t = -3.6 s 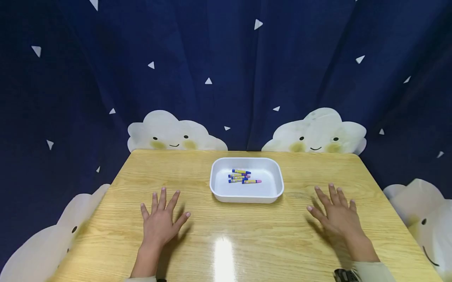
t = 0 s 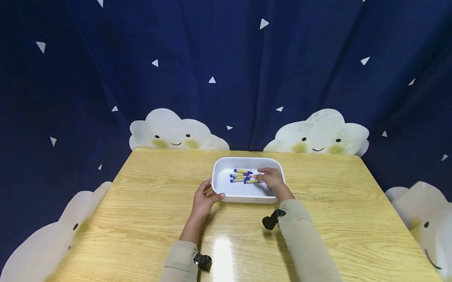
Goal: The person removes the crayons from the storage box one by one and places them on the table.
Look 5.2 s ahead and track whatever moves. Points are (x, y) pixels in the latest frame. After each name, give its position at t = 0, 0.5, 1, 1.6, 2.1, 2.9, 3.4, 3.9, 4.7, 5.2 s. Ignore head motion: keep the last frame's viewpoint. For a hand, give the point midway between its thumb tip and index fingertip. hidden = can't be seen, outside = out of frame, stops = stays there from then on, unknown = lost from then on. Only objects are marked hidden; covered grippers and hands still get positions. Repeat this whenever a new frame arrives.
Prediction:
pink crayon with yellow wrapper: (253, 182) (252, 182) (251, 182) (250, 181) (249, 178) (255, 178) (268, 175) (284, 174) (301, 179) (301, 183)
right hand: (258, 174) (258, 181) (256, 182) (256, 180) (254, 178) (260, 179) (274, 174) (290, 174) (307, 178) (306, 181)

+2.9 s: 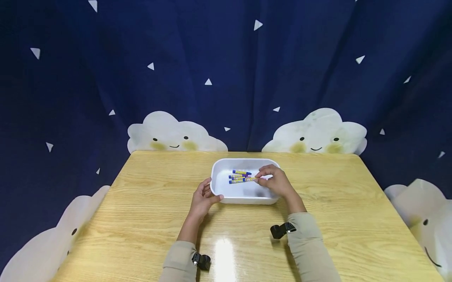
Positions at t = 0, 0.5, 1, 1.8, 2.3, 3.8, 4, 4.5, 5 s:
pink crayon with yellow wrapper: (252, 179) (265, 175) (281, 175) (299, 179) (299, 183) stops
right hand: (258, 180) (272, 174) (288, 174) (305, 178) (305, 181) (290, 167) (285, 167) (268, 165) (257, 165)

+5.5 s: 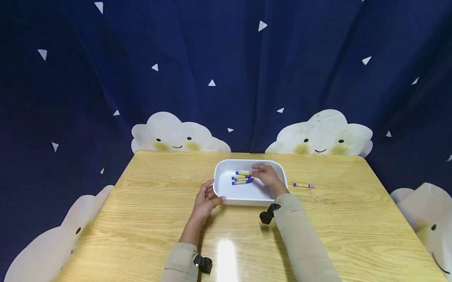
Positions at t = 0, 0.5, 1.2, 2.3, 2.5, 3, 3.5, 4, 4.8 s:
dark blue crayon with yellow wrapper: (245, 173) (245, 173) (247, 174) (247, 173) (251, 175) (261, 179) (277, 181) (294, 182) (306, 192)
right hand: (254, 170) (252, 174) (255, 178) (257, 174) (261, 175) (270, 180) (286, 181) (304, 183) (317, 191)

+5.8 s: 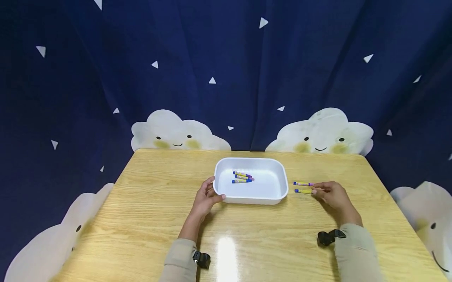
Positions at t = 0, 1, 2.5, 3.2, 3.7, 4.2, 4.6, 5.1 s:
pink crayon with yellow wrapper: (244, 177) (244, 177) (244, 177) (244, 177) (244, 177) (245, 177) (246, 175) (255, 173)
right hand: (314, 188) (292, 174) (254, 174) (254, 179) (254, 179) (255, 176) (255, 174) (265, 173)

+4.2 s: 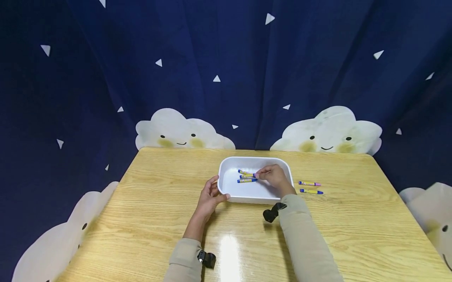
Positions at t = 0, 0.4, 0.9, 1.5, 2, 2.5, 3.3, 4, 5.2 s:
pink crayon with yellow wrapper: (249, 176) (250, 174) (260, 173) (275, 176) (290, 185) (309, 192) (314, 202) stops
right hand: (260, 175) (260, 173) (270, 173) (287, 176) (302, 185) (321, 194) (323, 202) (321, 194) (270, 171)

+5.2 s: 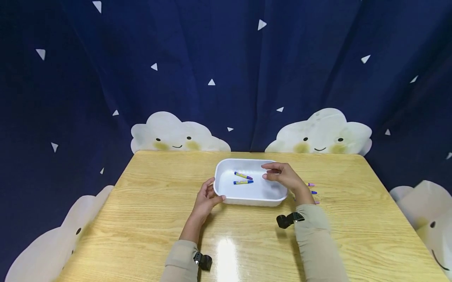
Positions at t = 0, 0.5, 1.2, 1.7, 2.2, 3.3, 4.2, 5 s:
blue crayon with yellow wrapper: (244, 183) (244, 183) (243, 182) (244, 180) (247, 180) (276, 193) (304, 201) (310, 207)
right hand: (265, 172) (251, 175) (248, 182) (250, 179) (252, 180) (282, 193) (311, 201) (316, 207)

